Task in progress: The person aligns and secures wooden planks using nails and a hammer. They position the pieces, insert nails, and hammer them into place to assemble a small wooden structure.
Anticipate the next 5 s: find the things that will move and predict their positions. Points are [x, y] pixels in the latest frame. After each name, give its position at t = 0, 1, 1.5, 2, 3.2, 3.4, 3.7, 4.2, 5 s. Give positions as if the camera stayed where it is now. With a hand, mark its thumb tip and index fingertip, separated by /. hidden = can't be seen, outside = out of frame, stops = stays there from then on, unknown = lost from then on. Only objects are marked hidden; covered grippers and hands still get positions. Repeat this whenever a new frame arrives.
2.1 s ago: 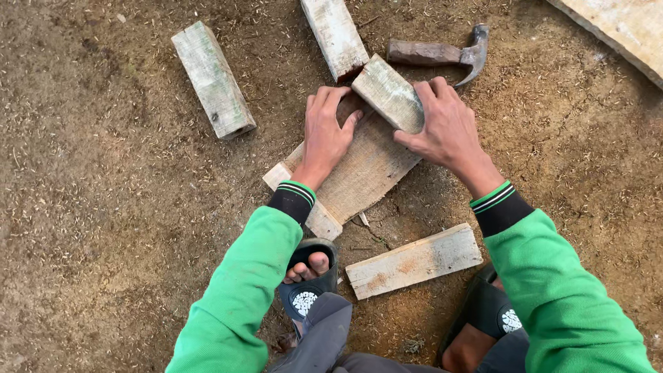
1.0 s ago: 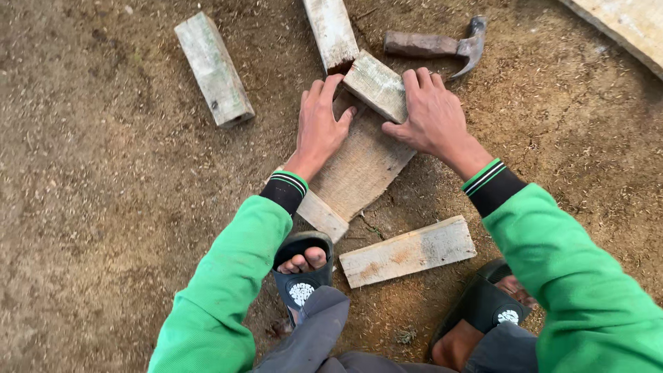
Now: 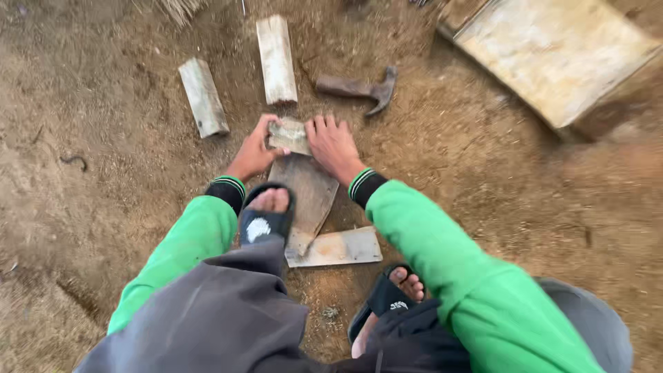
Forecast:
short pale wooden block: [294, 137] [293, 118] [295, 118] [297, 120] [307, 143] [306, 143] [308, 142] [309, 135] [311, 126]
left hand: [291, 152]/[281, 122] [281, 104]/[277, 100] [287, 106]/[282, 101] [290, 98]/[286, 102] [308, 121]/[300, 124] [307, 119]/[302, 122] [309, 120]/[306, 120] [309, 119]/[303, 119] [316, 111]/[305, 113]
right hand: [314, 152]/[316, 130] [294, 144]/[312, 114] [296, 141]/[313, 108] [294, 141]/[314, 111] [346, 91]/[342, 84] [435, 39]/[433, 9] [443, 36]/[449, 25] [456, 11]/outside [350, 128]/[349, 127]

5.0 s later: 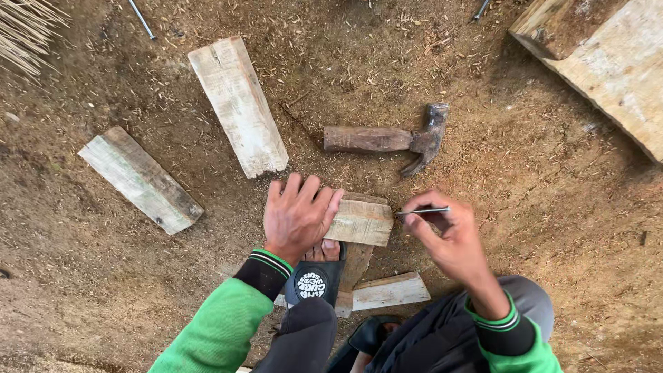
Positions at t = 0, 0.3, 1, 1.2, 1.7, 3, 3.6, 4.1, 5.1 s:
short pale wooden block: [348, 220] [347, 217] [344, 219] [344, 221] [342, 222] [342, 219] [341, 217] [344, 210] [314, 249]
wide flat wooden board: [353, 265] [353, 265] [353, 265] [353, 265] [353, 265] [353, 265] [353, 265] [353, 265] [328, 270]
long steel nail: [423, 210] [393, 225] [381, 231] [381, 233] [383, 253] [397, 260] [424, 252] [410, 225] hidden
left hand: [342, 193]/[323, 196] [341, 193]/[323, 197] [338, 193]/[323, 197] [337, 194]/[322, 200] [336, 193]/[319, 200] [343, 247]/[346, 200] [342, 246]/[345, 197] [342, 222]/[344, 190] [327, 262]/[335, 223]
right hand: [409, 214]/[405, 210] [385, 221]/[381, 199] [378, 230]/[375, 201] [378, 229]/[375, 205] [381, 252]/[377, 236] [393, 254]/[392, 248] [419, 250]/[412, 244] [398, 229]/[397, 232] [459, 270]/[457, 266]

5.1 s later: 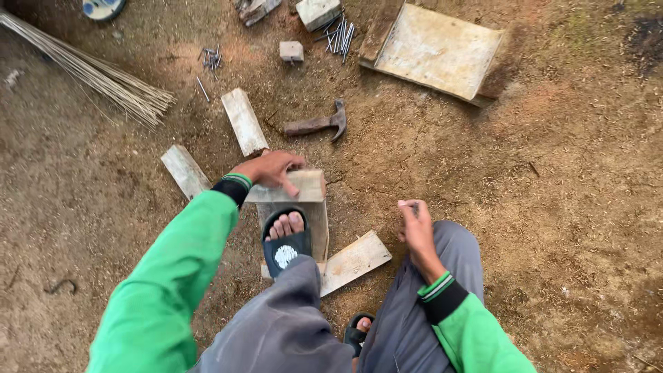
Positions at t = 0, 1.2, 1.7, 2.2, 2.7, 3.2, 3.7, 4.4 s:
wide flat wooden board: [300, 216] [370, 100] [264, 154] [273, 151] [282, 155] [282, 150] stops
long steel nail: hidden hidden hidden hidden [343, 141] hidden hidden [356, 145]
left hand: [297, 196]/[303, 170] [320, 166]/[298, 136] [282, 195]/[278, 196] [304, 181]/[298, 185] [313, 180]/[296, 195] [310, 193]/[310, 201] stops
right hand: [402, 204]/[403, 208] [376, 175]/[377, 153] [314, 173]/[321, 154] [326, 151]/[330, 139] [330, 152]/[336, 135] [341, 170]/[337, 133] [338, 174]/[341, 135] [349, 156]/[349, 139]

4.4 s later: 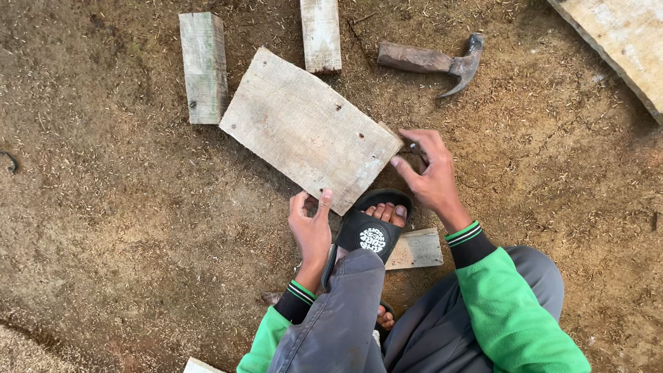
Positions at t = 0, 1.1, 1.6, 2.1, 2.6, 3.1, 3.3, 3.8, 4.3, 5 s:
claw hammer with wooden handle: [437, 62] [437, 62] [437, 62] [436, 54] [459, 123] [424, 199] [363, 194] [417, 214] [382, 201] [388, 220]
long steel nail: [409, 149] [397, 148] [379, 163] [382, 154] [386, 152] [394, 150] [394, 148] [397, 150] [392, 153] [391, 150]
left hand: [330, 191]/[318, 198] [376, 166]/[372, 146] [382, 158]/[385, 148] [379, 157]/[383, 146] [377, 160]/[383, 146] [382, 159]/[388, 144] [382, 159]/[388, 146] [383, 160]/[388, 148] [387, 157]/[389, 147] [388, 155]/[386, 148]
right hand: [395, 163]/[401, 136] [392, 153]/[388, 142] [385, 167]/[393, 155] [429, 30]/[422, 57] [472, 135]/[465, 140] [443, 212]/[467, 184] [417, 210]/[431, 180] [440, 216]/[461, 196] [418, 217]/[436, 197] [418, 217]/[432, 208]

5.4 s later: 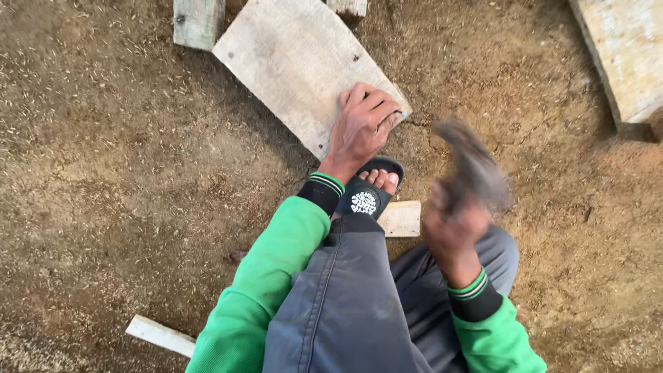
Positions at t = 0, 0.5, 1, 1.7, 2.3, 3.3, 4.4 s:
claw hammer with wooden handle: [468, 176] [478, 170] [434, 144] [440, 136] [432, 132] [486, 157] [420, 140]
long steel nail: [399, 112] [397, 111] [396, 107] [394, 101] [394, 106] [384, 102] [390, 94]
left hand: [396, 121]/[396, 115] [395, 118]/[395, 111] [398, 115]/[396, 109] [394, 112]/[393, 106] [396, 107]/[396, 100] [390, 107]/[389, 95] [374, 152]/[374, 69]
right hand: [430, 180]/[458, 157] [447, 180]/[465, 176] [421, 169]/[441, 149] [421, 162]/[439, 154] [425, 160]/[446, 151] [452, 180]/[470, 177] [406, 157]/[427, 151]

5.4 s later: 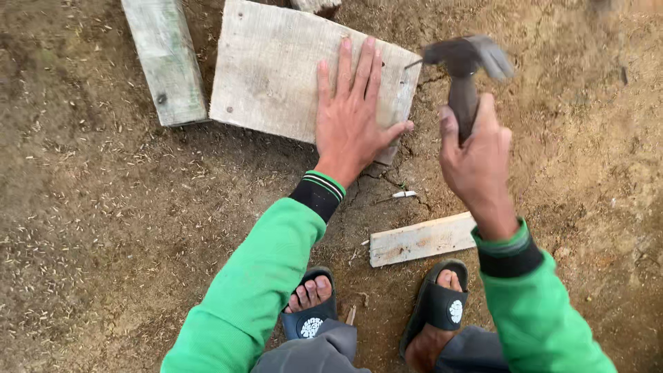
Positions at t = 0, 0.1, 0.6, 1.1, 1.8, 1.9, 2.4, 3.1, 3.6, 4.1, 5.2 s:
wide flat wooden board: [311, 79] [307, 81] [305, 77] [308, 84] [302, 81] [305, 86] [300, 80] [291, 81] [290, 85] [295, 88] [290, 94]
claw hammer with wooden handle: [463, 81] [500, 60] [483, 72] [587, 149] [540, 80] [493, 67] [539, 77] [499, 49] [452, 79] hidden [559, 59]
left hand: [414, 124]/[375, 46] [413, 125]/[375, 48] [414, 123]/[376, 45] [399, 102]/[376, 48] [382, 93]/[377, 43] [382, 94]/[379, 43] [380, 88]/[373, 39] [379, 83]/[369, 36] [372, 88]/[364, 41] [368, 92]/[364, 46] [353, 87]/[350, 40]
right hand: [451, 105]/[467, 105] [480, 107]/[484, 109] [465, 117]/[481, 121] [479, 124]/[495, 105] [483, 118]/[529, 83] [473, 115]/[479, 122] [453, 113]/[466, 113] [470, 92]/[471, 101] [463, 95]/[459, 113] [454, 111]/[450, 126] [449, 105]/[452, 119]

